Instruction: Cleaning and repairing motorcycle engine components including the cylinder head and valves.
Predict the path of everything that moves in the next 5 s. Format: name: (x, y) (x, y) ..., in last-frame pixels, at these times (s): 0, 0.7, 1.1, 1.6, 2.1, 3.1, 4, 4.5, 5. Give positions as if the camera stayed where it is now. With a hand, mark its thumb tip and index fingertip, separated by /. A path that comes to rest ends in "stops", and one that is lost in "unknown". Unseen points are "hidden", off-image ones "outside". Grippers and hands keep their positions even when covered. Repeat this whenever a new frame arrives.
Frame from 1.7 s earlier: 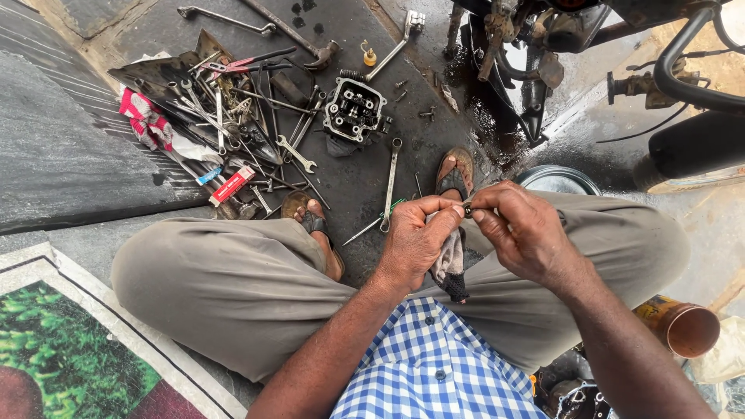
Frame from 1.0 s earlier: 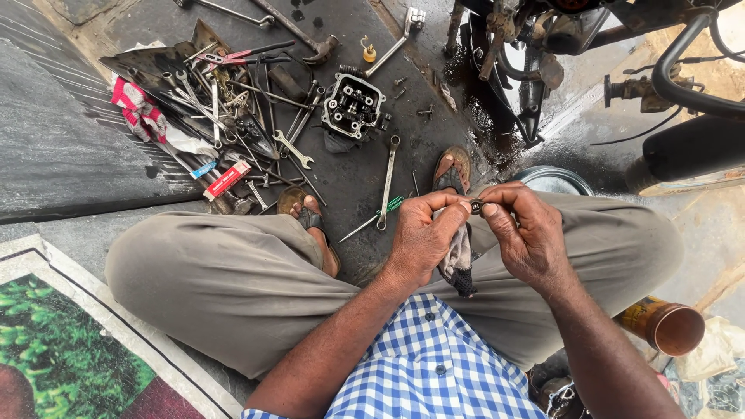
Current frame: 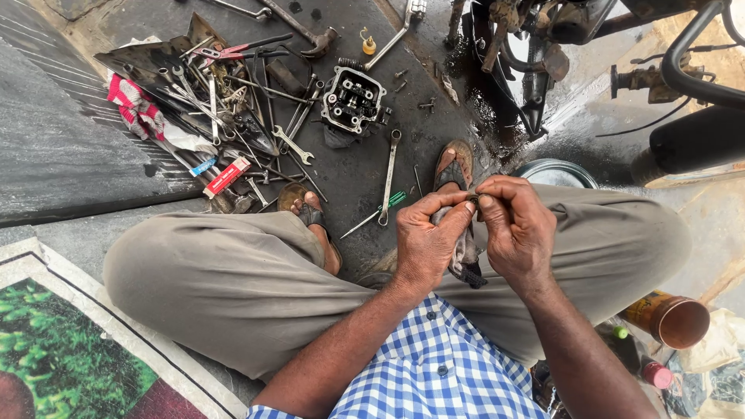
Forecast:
grey rag wrapped around a metal socket: (464, 254) (462, 242) (462, 244) (458, 258) (457, 255) (460, 244) (461, 262) (454, 241) (457, 245)
small round valve spring retainer: (476, 203) (479, 205) (480, 205) (482, 215) (481, 212) (487, 218) (483, 217) (484, 219) (483, 225)
left hand: (469, 207)/(470, 195) (479, 220)/(478, 192) (478, 219)/(481, 194) (478, 227)/(484, 201) (479, 228)/(483, 201) (482, 230)/(487, 206) (482, 230)/(486, 207) (482, 231)/(485, 206) (480, 235)/(485, 213)
right hand: (483, 197)/(483, 194) (486, 199)/(484, 196) (511, 227)/(513, 221) (500, 245)/(495, 233) (533, 213)/(533, 209) (504, 218)/(505, 220) (500, 217)/(500, 210) (503, 218)/(505, 216) (494, 230)/(498, 223)

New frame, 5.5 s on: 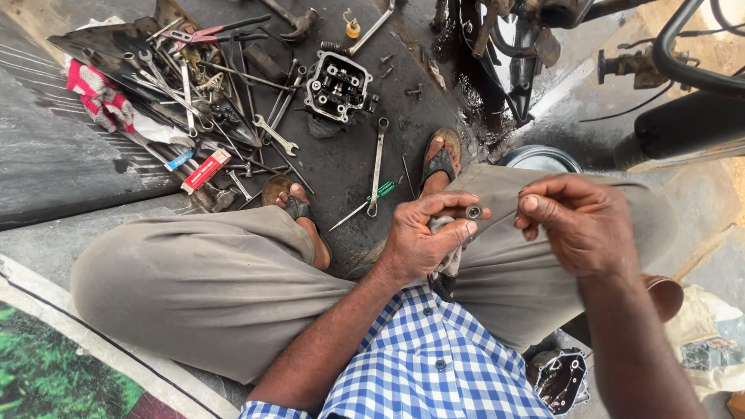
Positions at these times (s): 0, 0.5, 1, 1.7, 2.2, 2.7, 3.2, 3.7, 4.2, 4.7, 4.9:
grey rag wrapped around a metal socket: (445, 258) (446, 259) (445, 258) (449, 256) (449, 249) (455, 257) (440, 240) (394, 207) (384, 203) stops
small round valve spring retainer: (473, 212) (469, 212) (470, 212) (477, 222) (477, 225) (483, 233) (468, 216) (395, 114) (361, 96) stops
left hand: (470, 229)/(475, 204) (468, 228)/(472, 203) (469, 228)/(472, 202) (477, 236)/(481, 210) (479, 239)/(483, 212) (484, 245)/(488, 221) (469, 228)/(474, 202) (390, 174)/(378, 151) (381, 175)/(372, 159) stops
right hand: (521, 206)/(518, 203) (525, 230)/(522, 221) (529, 227)/(526, 219) (488, 232)/(489, 221) (488, 235)/(488, 224) (491, 245)/(489, 234) (482, 214)/(478, 198) (395, 114)/(397, 112) (359, 91)/(359, 88) stops

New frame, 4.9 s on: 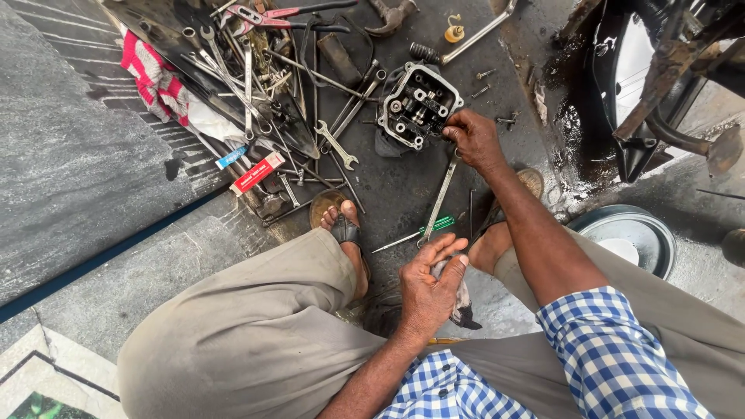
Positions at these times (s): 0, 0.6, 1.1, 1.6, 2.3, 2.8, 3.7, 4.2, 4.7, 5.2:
grey rag wrapped around a metal socket: (460, 298) (460, 290) (517, 340) (549, 351) (567, 348) (588, 364) outside (693, 408) outside (732, 411)
small round valve spring retainer: (442, 130) (449, 157) stops
left hand: (462, 260)/(453, 237) (430, 252)/(455, 223) (517, 334)/(521, 287) (536, 332)/(520, 290) (550, 353)/(551, 339) (568, 377)/(573, 357) outside outside outside outside
right hand: (446, 129)/(449, 127) (477, 266)/(469, 209) (550, 347)/(522, 309) (530, 418)/(597, 368) (558, 399)/(577, 354) (556, 401)/(603, 372) outside (634, 416)/outside outside (697, 394)/(662, 362)

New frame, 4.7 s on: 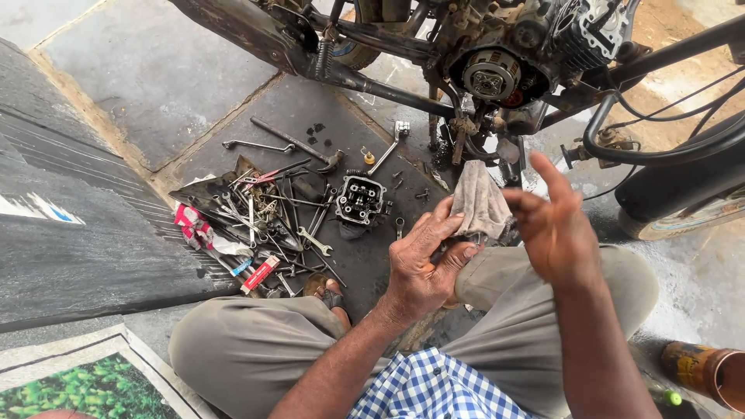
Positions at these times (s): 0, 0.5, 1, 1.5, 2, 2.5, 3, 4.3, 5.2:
grey rag wrapped around a metal socket: (478, 203) (466, 199) (463, 228) (420, 240) (413, 243) (392, 207) (387, 207) (388, 212) (384, 207)
left hand: (475, 249)/(464, 216) (462, 241)/(456, 220) (438, 254)/(432, 230) (421, 235)/(425, 228) (399, 235)/(409, 240) (378, 217)/(341, 195) (378, 216)/(344, 193) (374, 220)/(345, 193) (362, 186)/(344, 187)
right hand: (564, 201)/(526, 166) (444, 198)/(439, 200) (443, 230)/(452, 218) (420, 265)/(430, 216) (407, 244)/(406, 228) (391, 211)/(394, 204) (386, 211)/(386, 203) stops

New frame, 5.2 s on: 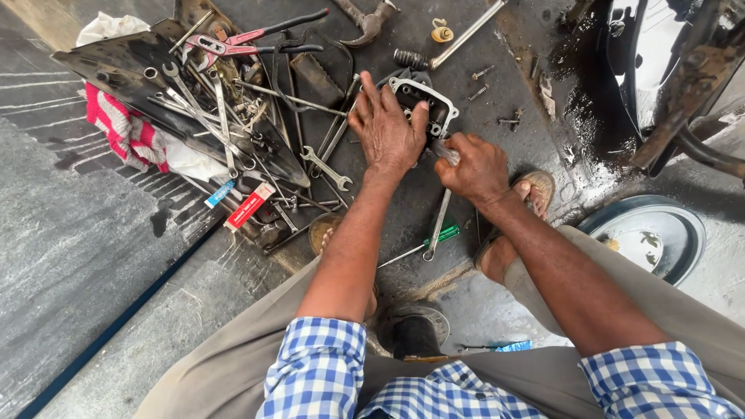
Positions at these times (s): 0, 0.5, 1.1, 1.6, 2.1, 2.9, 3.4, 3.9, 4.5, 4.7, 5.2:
grey rag wrapped around a metal socket: (446, 152) (449, 156) (453, 154) (457, 153) (455, 154) (455, 154) (456, 151) (460, 149) (457, 156) (458, 159) (469, 164)
left hand: (420, 104)/(385, 88) (423, 109)/(396, 102) (426, 109)/(403, 98) (427, 105)/(398, 80) (427, 105)/(403, 96) (425, 107)/(402, 100) (429, 107)/(401, 88) (431, 104)/(401, 76) (428, 108)/(402, 94) (427, 110)/(403, 103) (431, 112)/(403, 102)
right hand: (445, 163)/(451, 147) (447, 160)/(451, 147) (451, 155)/(454, 145) (455, 152)/(457, 147) (452, 155)/(457, 145) (452, 160)/(458, 147) (455, 152)/(458, 143) (456, 148)/(458, 139) (455, 159)/(461, 149) (455, 161)/(463, 151) (464, 172)/(471, 155)

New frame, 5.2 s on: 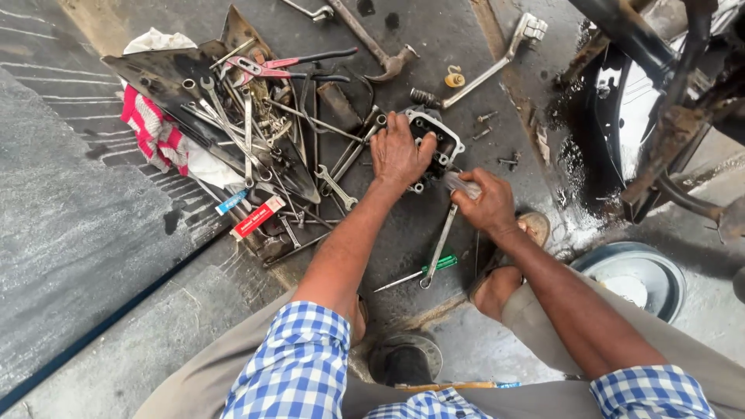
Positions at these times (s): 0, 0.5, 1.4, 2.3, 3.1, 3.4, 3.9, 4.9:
grey rag wrapped around a metal socket: (462, 185) (485, 190) (492, 247) (457, 180) (449, 174) (448, 171) (441, 168) (436, 166)
left hand: (430, 136)/(406, 125) (421, 139)/(398, 116) (477, 228)/(491, 223) (424, 171)/(374, 135) (415, 177)/(386, 125) stops
right hand: (458, 192)/(465, 177) (480, 200)/(485, 183) (522, 239)/(494, 230) (451, 188)/(455, 169) (439, 183)/(442, 165) (439, 181)/(442, 164) (433, 178)/(436, 160) (431, 173)/(437, 155)

